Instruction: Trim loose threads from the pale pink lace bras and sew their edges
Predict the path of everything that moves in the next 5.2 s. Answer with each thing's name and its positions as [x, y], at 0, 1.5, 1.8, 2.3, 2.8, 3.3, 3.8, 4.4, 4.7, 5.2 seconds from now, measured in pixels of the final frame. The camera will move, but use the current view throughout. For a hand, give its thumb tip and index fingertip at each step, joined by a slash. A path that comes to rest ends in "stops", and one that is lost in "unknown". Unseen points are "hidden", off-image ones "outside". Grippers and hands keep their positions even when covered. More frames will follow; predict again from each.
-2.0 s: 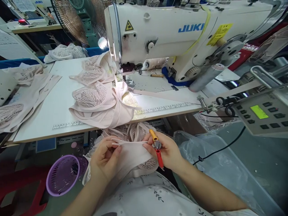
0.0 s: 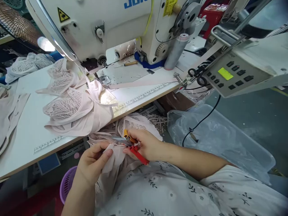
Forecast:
red and yellow scissors: [130, 145] [140, 146] [139, 141] [132, 146] [136, 148] [136, 153] [136, 152] [138, 152] [138, 152] [132, 150]
pale pink lace bra: [112, 163] [112, 164] [111, 164] [108, 168] stops
left hand: [112, 149]/[113, 151] [113, 147]/[111, 153] [111, 148]/[112, 153] [103, 154]/[104, 154] [105, 155]/[107, 157] [106, 156]/[107, 160] [108, 154]/[108, 159] [109, 154]/[108, 159] [107, 154]/[107, 160] [107, 156]/[108, 159]
right hand: [122, 153]/[128, 146] [137, 159]/[149, 148] [134, 152]/[148, 143] [134, 151]/[136, 143] [140, 153]/[144, 146] [139, 165]/[146, 151] [141, 158]/[145, 151] [135, 162]/[144, 152] [138, 158]/[146, 152] [133, 160]/[139, 149]

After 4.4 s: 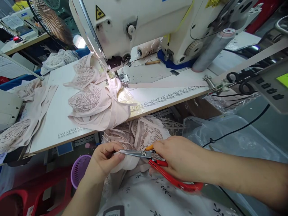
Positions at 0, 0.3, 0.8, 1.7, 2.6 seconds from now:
red and yellow scissors: [153, 157] [153, 156] [148, 153] [149, 145] [144, 141]
left hand: [125, 153]/[124, 157] [124, 153]/[122, 158] [123, 154]/[123, 158] [120, 151]/[121, 154] [122, 147]/[122, 146]
right hand: [150, 166]/[160, 157] [153, 162]/[161, 158] [149, 164]/[155, 154] [140, 161]/[152, 151] [134, 155]/[141, 149]

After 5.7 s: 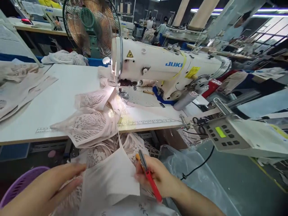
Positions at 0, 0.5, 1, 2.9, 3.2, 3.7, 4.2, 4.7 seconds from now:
red and yellow scissors: [146, 171] [144, 163] [148, 151] [153, 159] [151, 159] [152, 150] [147, 157] [143, 162]
pale pink lace bra: [110, 180] hidden hidden [128, 167] [128, 167] [125, 167] [129, 167] [122, 171]
right hand: [137, 178]/[144, 176] [136, 170]/[146, 165] [148, 174]/[148, 159] [141, 156]/[145, 158] [142, 156]/[146, 160] [139, 154]/[141, 152] [137, 156]/[143, 159] [131, 167]/[139, 163]

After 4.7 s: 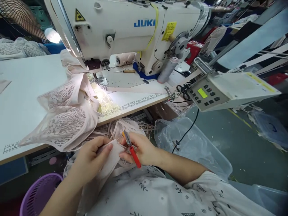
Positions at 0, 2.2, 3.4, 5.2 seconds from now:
red and yellow scissors: [130, 146] hidden [237, 100] [111, 139]
pale pink lace bra: [110, 162] [112, 163] [112, 173] hidden
pale pink lace bra: [67, 120] [67, 120] [67, 120] [84, 171]
left hand: [110, 144]/[111, 149] [108, 145]/[109, 148] [104, 197]/[113, 180] [77, 120]/[76, 124]

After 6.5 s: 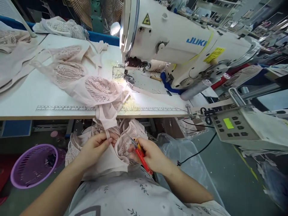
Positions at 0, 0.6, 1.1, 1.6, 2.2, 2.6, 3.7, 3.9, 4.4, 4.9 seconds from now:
red and yellow scissors: [136, 159] [133, 155] [125, 139] [126, 130] [150, 142] [134, 135] [165, 145] [159, 149] [158, 138] [163, 128]
pale pink lace bra: [110, 161] [104, 166] [101, 167] [104, 161] [133, 148] [138, 151] [149, 148] [151, 155] [145, 152] [160, 150]
left hand: [114, 139]/[116, 139] [109, 149]/[107, 156] [105, 152]/[106, 157] [103, 148]/[105, 157] [122, 138]/[125, 143] [129, 143]/[128, 125] [135, 134]/[138, 118] [148, 145]/[152, 145] [141, 139]/[138, 142] [146, 129]/[146, 130]

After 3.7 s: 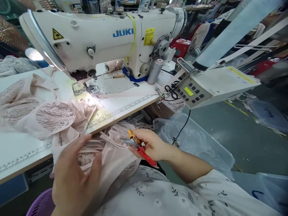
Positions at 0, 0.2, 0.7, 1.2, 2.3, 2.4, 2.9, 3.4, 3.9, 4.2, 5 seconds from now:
red and yellow scissors: [137, 146] [134, 153] [134, 140] [124, 134] [125, 135] [122, 136] [123, 134] [125, 136] [123, 136] [121, 137] [136, 132]
pale pink lace bra: [116, 162] [121, 168] [120, 165] [115, 166] [111, 167] [112, 167] [114, 165] [116, 164] [116, 164] [117, 162] [122, 159]
left hand: [102, 152]/[96, 136] [122, 155]/[127, 152] [118, 150]/[117, 153] [107, 144]/[111, 143] [105, 144]/[98, 129] [106, 143]/[99, 128] [112, 143]/[105, 134] [113, 141]/[115, 147] [112, 143]/[115, 148] [116, 148]/[114, 143] [104, 147]/[102, 147]
right hand: [131, 150]/[140, 146] [129, 158]/[134, 152] [129, 153]/[132, 147] [110, 148]/[120, 138] [119, 144]/[125, 138] [118, 145]/[128, 138] [116, 142]/[127, 135] [122, 141]/[129, 136] [121, 141]/[129, 134] [119, 143]/[130, 136] [130, 138]/[140, 133]

